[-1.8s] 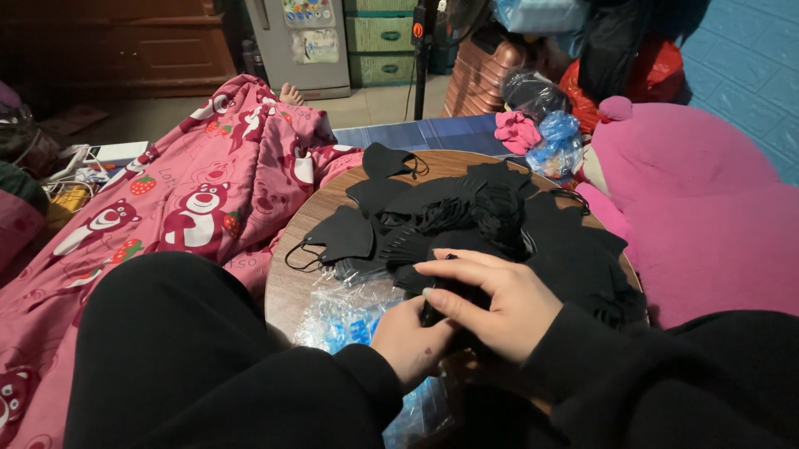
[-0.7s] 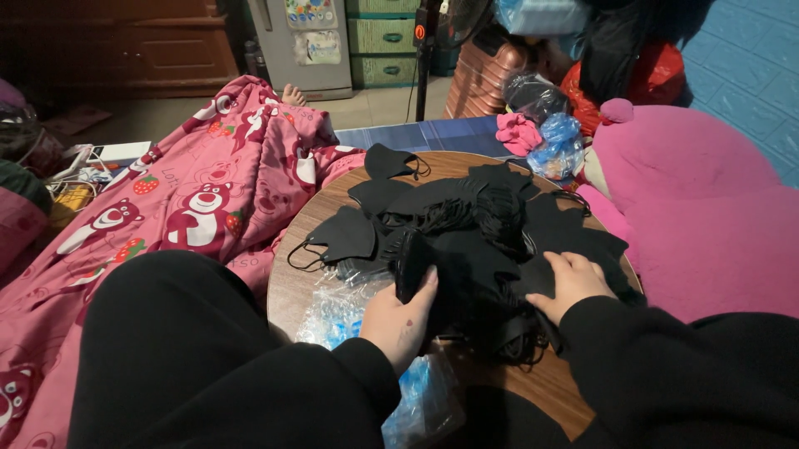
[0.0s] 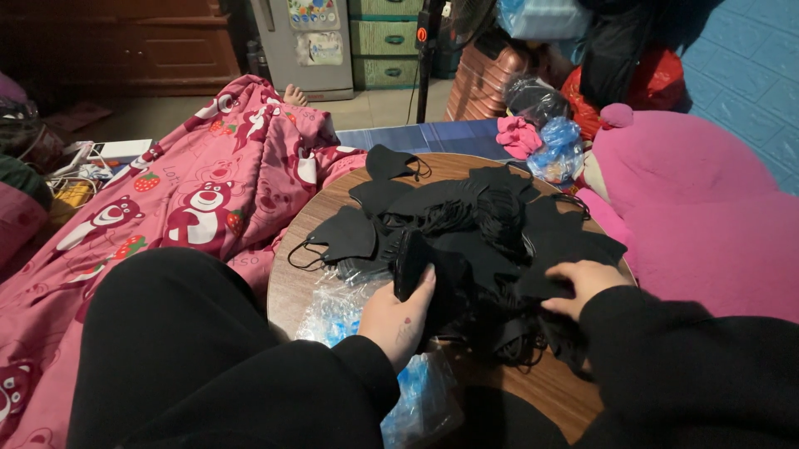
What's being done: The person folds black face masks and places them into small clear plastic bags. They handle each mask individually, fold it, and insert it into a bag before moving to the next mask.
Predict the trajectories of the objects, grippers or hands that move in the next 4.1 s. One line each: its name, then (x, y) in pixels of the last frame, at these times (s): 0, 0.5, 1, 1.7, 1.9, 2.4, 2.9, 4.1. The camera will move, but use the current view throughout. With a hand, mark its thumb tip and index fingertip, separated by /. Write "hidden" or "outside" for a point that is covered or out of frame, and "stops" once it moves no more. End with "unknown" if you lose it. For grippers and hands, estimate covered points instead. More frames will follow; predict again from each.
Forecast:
stack of black face masks: (417, 274) (415, 274) (416, 278) (415, 277) (425, 285) (447, 298) (455, 298) (410, 271)
black face mask: (549, 277) (559, 230) (495, 251) (472, 278) (458, 286) (459, 295) hidden hidden
left hand: (430, 272)/(435, 299) (426, 267)/(433, 295) (431, 260)/(452, 276) (441, 262)/(457, 264) (448, 268)/(471, 280) (455, 282)/(470, 304) (456, 298)/(466, 312) (425, 266)/(420, 295)
right hand: (552, 306)/(551, 274) (586, 210)/(587, 196) (522, 230)/(519, 208) (486, 256)/(482, 233) (480, 263)/(472, 239) (474, 266)/(460, 247) (461, 269)/(453, 223) (540, 309)/(557, 255)

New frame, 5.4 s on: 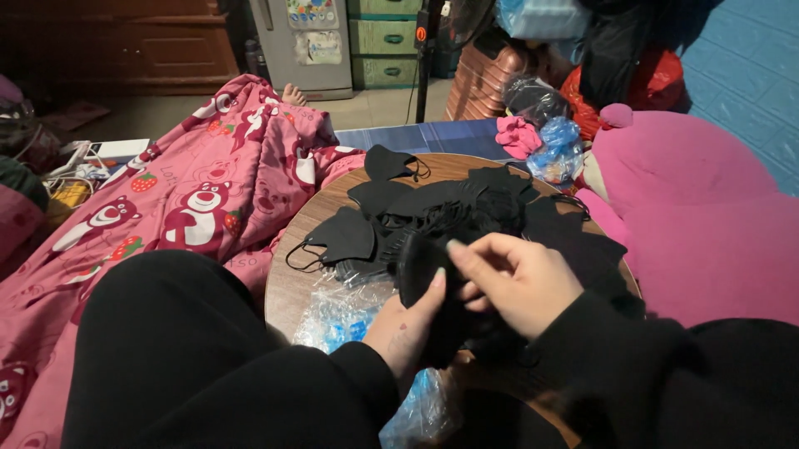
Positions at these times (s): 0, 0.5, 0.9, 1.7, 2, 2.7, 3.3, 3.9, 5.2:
stack of black face masks: (422, 277) (429, 288) (432, 293) (454, 310) (456, 301) (453, 303) (461, 310) (480, 297) (478, 298)
clear plastic bag with blue print: hidden hidden hidden hidden hidden hidden hidden (382, 347) (327, 224)
left hand: (437, 275)/(455, 299) (435, 266)/(466, 292) (440, 265)/(477, 295) (459, 286)/(481, 313) (460, 299)/(471, 323) (453, 298)/(456, 323) (461, 311)/(465, 338) (358, 317)/(330, 325) (276, 201)/(300, 224)
right hand: (459, 255)/(459, 272) (484, 267)/(487, 222) (478, 263)/(475, 250) (469, 275)/(466, 264) (464, 269)/(469, 238) (461, 308)/(455, 253) (472, 304)/(459, 296) (493, 275)/(496, 276) (487, 279)/(491, 280)

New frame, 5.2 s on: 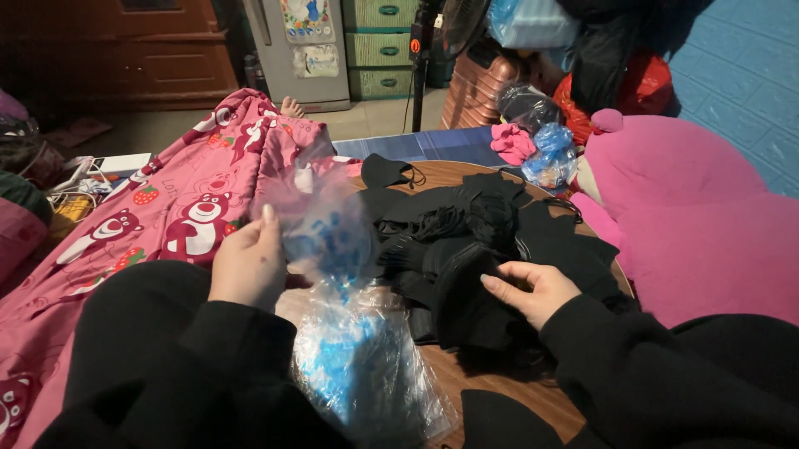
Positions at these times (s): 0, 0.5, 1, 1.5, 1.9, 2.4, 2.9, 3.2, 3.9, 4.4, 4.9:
stack of black face masks: (474, 302) (473, 303) (472, 305) (475, 306) (475, 309) (448, 327) (455, 336) (455, 334) (471, 320) (489, 331) (483, 333)
clear plastic bag with blue print: (325, 231) (348, 237) (365, 281) (364, 325) (366, 266) (405, 240) (432, 259) (434, 260) (427, 252) (431, 250) (431, 272)
left hand: (275, 208)/(298, 230) (302, 211)/(317, 224) (323, 242)/(311, 272) (310, 287)/(306, 262) (326, 245)/(324, 260) (412, 279)/(418, 263) (422, 295)/(428, 290) (421, 293)/(424, 294) (438, 306)/(454, 273) (473, 330)/(500, 290) (482, 343)/(510, 307)
right hand: (483, 283)/(487, 284) (482, 285)/(485, 288) (480, 288)/(484, 291) (480, 289)/(483, 291) (479, 291)/(482, 291) (457, 311)/(438, 286) (464, 325)/(452, 297) (469, 316)/(451, 287) (487, 280)/(479, 281) (488, 271)/(481, 280) (479, 281)/(469, 273)

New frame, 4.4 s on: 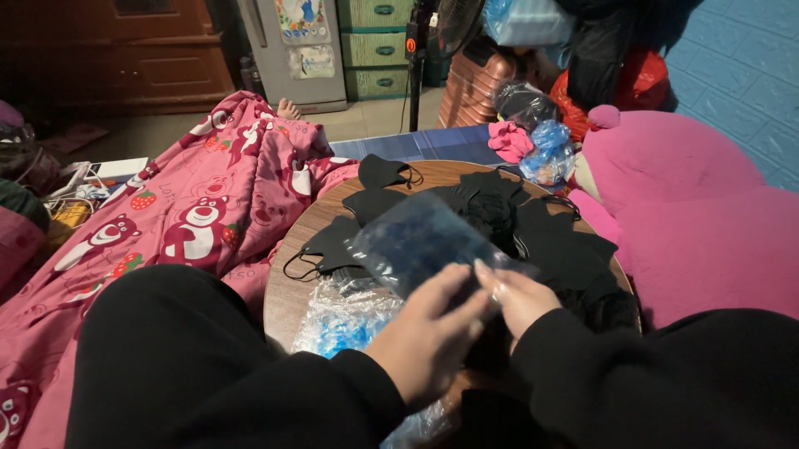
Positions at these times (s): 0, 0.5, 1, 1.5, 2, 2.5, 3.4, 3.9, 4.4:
stack of black face masks: (487, 331) (481, 332) (467, 319) (459, 317) (447, 287) (470, 273) (470, 256) hidden hidden
clear plastic bag with blue print: (427, 249) (428, 272) (463, 290) (471, 304) (443, 269) (472, 257) (461, 247) hidden hidden
left hand: (471, 331)/(497, 291) (479, 344)/(507, 307) (528, 385)/(537, 340) (411, 270)/(407, 292) (387, 249)/(388, 272) (444, 297)/(445, 309) (407, 258)/(435, 279) (397, 277)/(410, 283) (407, 294)/(422, 297)
right hand: (486, 270)/(479, 279) (476, 280)/(466, 272) (483, 279)/(478, 272) (462, 295)/(462, 282) (514, 235)/(499, 268) (502, 252)/(486, 247) (530, 238)/(527, 238) unknown

